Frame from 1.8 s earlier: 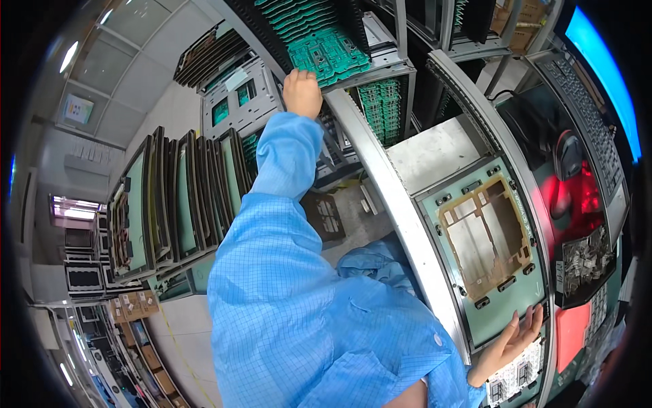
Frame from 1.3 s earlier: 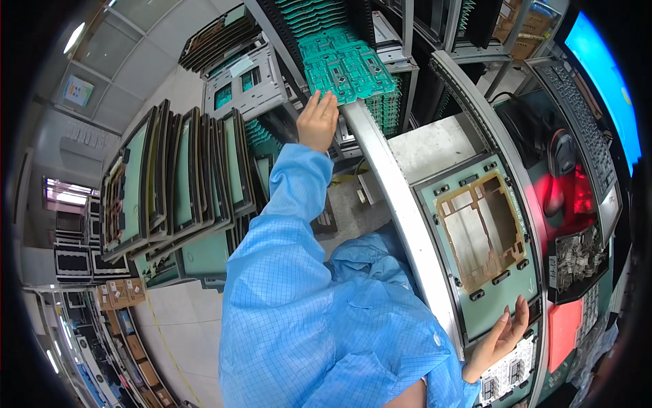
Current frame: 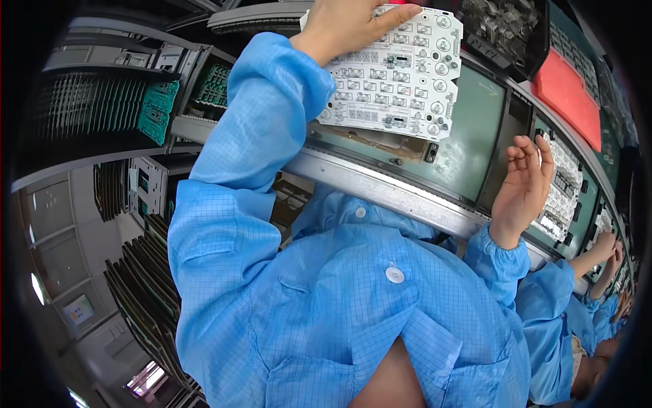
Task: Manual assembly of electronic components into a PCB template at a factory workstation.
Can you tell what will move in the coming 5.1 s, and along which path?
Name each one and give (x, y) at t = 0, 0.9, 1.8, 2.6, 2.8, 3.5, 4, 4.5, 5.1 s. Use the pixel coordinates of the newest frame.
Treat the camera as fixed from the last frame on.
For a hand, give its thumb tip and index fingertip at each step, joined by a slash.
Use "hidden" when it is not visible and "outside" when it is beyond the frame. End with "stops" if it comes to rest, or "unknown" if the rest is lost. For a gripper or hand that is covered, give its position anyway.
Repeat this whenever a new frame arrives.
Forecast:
white and green circuit board: (385, 71) (381, 98) (380, 98) (382, 87) (389, 89) (385, 96) (391, 98) (393, 100) (404, 105)
left hand: (408, 13)/(369, 15) (410, 51)/(391, 36) (386, 85)/(378, 48) (339, 38)/(345, 20) (344, 47)/(351, 24) (320, 90)/(329, 71) (383, 128)/(391, 86) (409, 129)/(412, 80) (413, 130)/(414, 82)
right hand: (536, 157)/(536, 135) (522, 166)/(523, 146) (519, 167)/(517, 147) (424, 74)/(422, 43) (434, 72)/(427, 45) (437, 71)/(431, 42) (442, 130)/(425, 94) (472, 79)/(449, 59) (379, 51)/(377, 41)

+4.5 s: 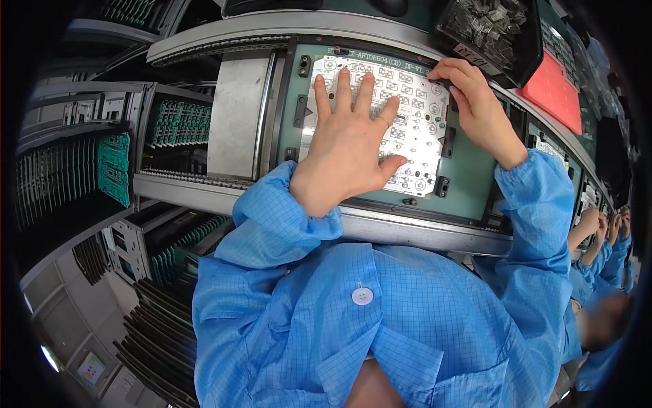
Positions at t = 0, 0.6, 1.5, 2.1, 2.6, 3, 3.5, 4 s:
white and green circuit board: (375, 124) (391, 130) stops
tangled bunch of metal springs: hidden hidden hidden (488, 24) (467, 13) (462, 89) (437, 126) (432, 138)
left hand: (396, 156)/(395, 100) (400, 154)/(395, 99) (336, 174)/(347, 161) (307, 170)/(306, 154) (297, 165)/(300, 152) (366, 138)/(366, 103) (423, 128)/(427, 108) (425, 144)/(428, 120)
right hand: (458, 90)/(434, 71) (351, 66)/(345, 53) (425, 205)/(412, 193) (477, 35)/(487, 17) (461, 20)/outside (449, 104)/(445, 71) (445, 140)/(436, 109) (454, 137)/(443, 114)

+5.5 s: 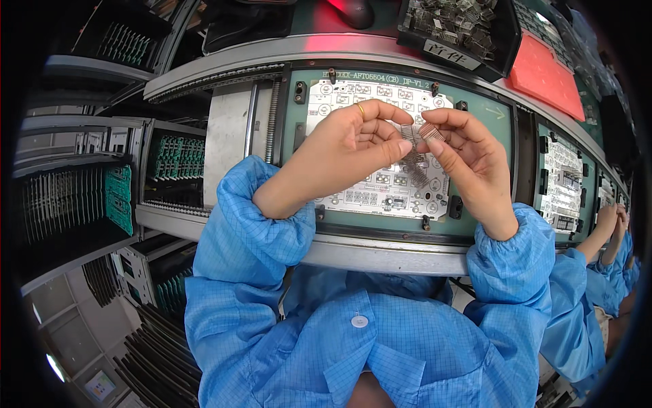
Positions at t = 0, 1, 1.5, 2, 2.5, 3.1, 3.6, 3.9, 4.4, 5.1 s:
tangled bunch of metal springs: (418, 151) (409, 152) (411, 149) (407, 154) (410, 162) (418, 142) (421, 142) (425, 143) (420, 149) (417, 146)
left hand: (408, 149)/(409, 128) (407, 158)/(412, 123) (393, 142)/(403, 119) (392, 165)/(406, 145) (403, 169)/(417, 148) (408, 147)/(409, 134) (409, 148)/(410, 133) (405, 162)/(407, 149) (422, 161)/(419, 135) (406, 153)/(410, 131)
right hand: (432, 149)/(424, 117) (425, 154)/(419, 133) (444, 137)/(436, 116) (450, 139)/(452, 112) (423, 179)/(421, 130) (422, 162)/(421, 128) (424, 155)/(426, 129) (425, 155)/(422, 127) (414, 170)/(415, 132) (431, 156)/(431, 132)

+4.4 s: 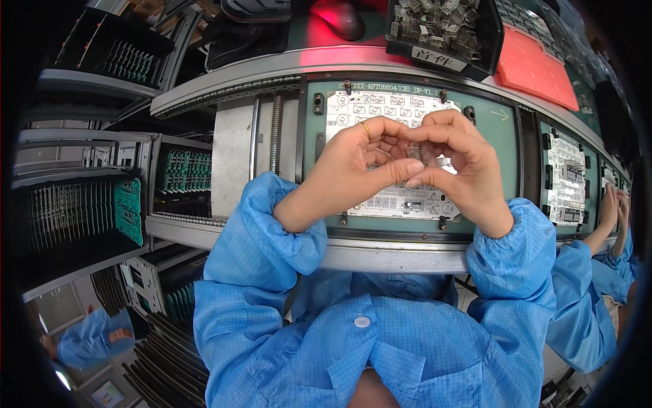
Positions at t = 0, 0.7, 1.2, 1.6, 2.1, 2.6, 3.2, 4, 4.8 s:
tangled bunch of metal springs: (416, 153) (412, 150) (416, 162) (413, 160) (414, 153) (441, 134) (421, 175) stops
rectangular metal spring: hidden hidden hidden hidden hidden (463, 114) (435, 118) (433, 125) (433, 125)
rectangular metal spring: hidden hidden hidden hidden hidden (390, 135) (371, 112) (373, 112) (384, 122)
rectangular metal spring: hidden hidden hidden hidden hidden hidden hidden (458, 121) (485, 100)
left hand: (416, 164)/(413, 139) (401, 157)/(405, 136) (401, 160)/(411, 146) (396, 144)/(398, 142) (400, 140)/(405, 140) (395, 137)/(396, 136) (373, 125)/(378, 104) (376, 126)/(378, 105) (399, 128)/(404, 116)
right hand: (410, 174)/(409, 136) (426, 159)/(424, 135) (437, 164)/(438, 157) (433, 153)/(418, 137) (434, 150)/(416, 140) (464, 126)/(461, 105) (443, 130)/(430, 105) (459, 131)/(457, 111) (490, 110)/(492, 90)

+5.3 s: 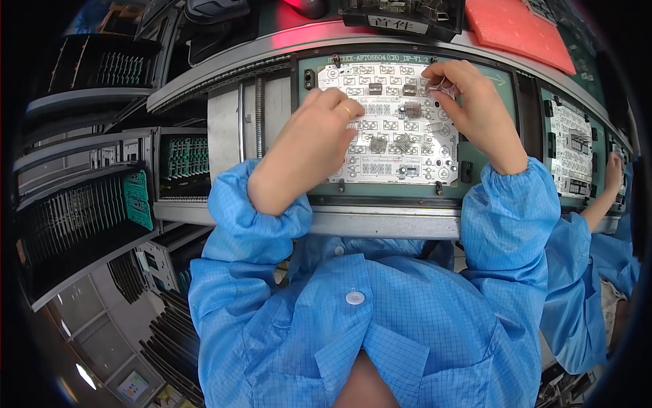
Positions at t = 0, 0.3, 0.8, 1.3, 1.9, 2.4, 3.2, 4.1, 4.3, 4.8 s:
rectangular metal spring: hidden (351, 130) (348, 118) (376, 89) (399, 79) (415, 93) stops
rectangular metal spring: hidden hidden hidden hidden hidden hidden hidden (393, 164) (388, 175) (408, 171)
left hand: (352, 131)/(359, 113) (348, 140)/(355, 121) (349, 130)/(347, 108) (376, 96)/(383, 81) (392, 91)/(402, 63) (396, 97)/(407, 70) (419, 121)/(415, 109) (391, 171)/(395, 155) (385, 184)/(389, 167) (406, 178)/(410, 163)
right hand: (438, 93)/(429, 73) (433, 95)/(423, 71) (447, 130)/(441, 107) (462, 121)/(455, 101) (469, 109)/(466, 86) (469, 106)/(468, 82) (460, 110)/(444, 87) (446, 123)/(436, 116) (457, 143)/(444, 137) (458, 159)/(448, 149)

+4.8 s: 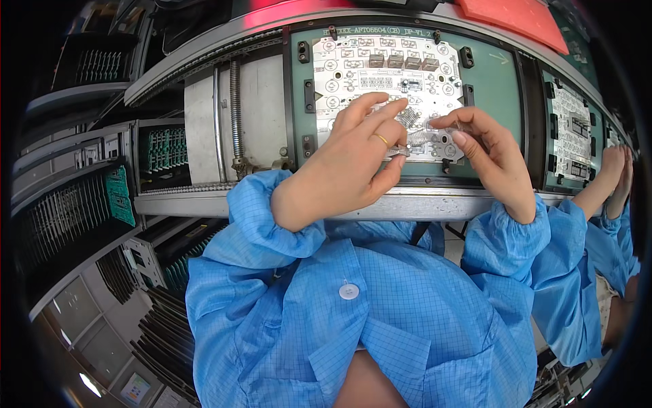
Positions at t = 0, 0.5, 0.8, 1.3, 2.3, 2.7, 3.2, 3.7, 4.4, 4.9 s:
tangled bunch of metal springs: (411, 119) (411, 119) (426, 148) (415, 153) stops
rectangular metal spring: (397, 151) (392, 177) (393, 167) (366, 144) (375, 133) (378, 131) (392, 119) (397, 122) (402, 123) (406, 124)
rectangular metal spring: hidden hidden (449, 149) (464, 135) (447, 124) (450, 127) (450, 127) (450, 127) (450, 127) hidden
left hand: (396, 158)/(400, 142) (386, 185)/(392, 171) (388, 171)/(393, 158) (375, 155)/(375, 134) (373, 144)/(376, 125) (378, 141)/(380, 123) (388, 129)/(392, 112) (394, 130)/(399, 116) (412, 160)/(424, 140) (394, 121)/(402, 102)
right hand: (455, 137)/(443, 126) (458, 164)/(447, 152) (452, 155)/(444, 141) (465, 143)/(466, 129) (458, 135)/(450, 116) (476, 146)/(473, 130) (485, 132)/(481, 108) (491, 129)/(484, 107) (458, 135)/(444, 110) (451, 130)/(434, 104)

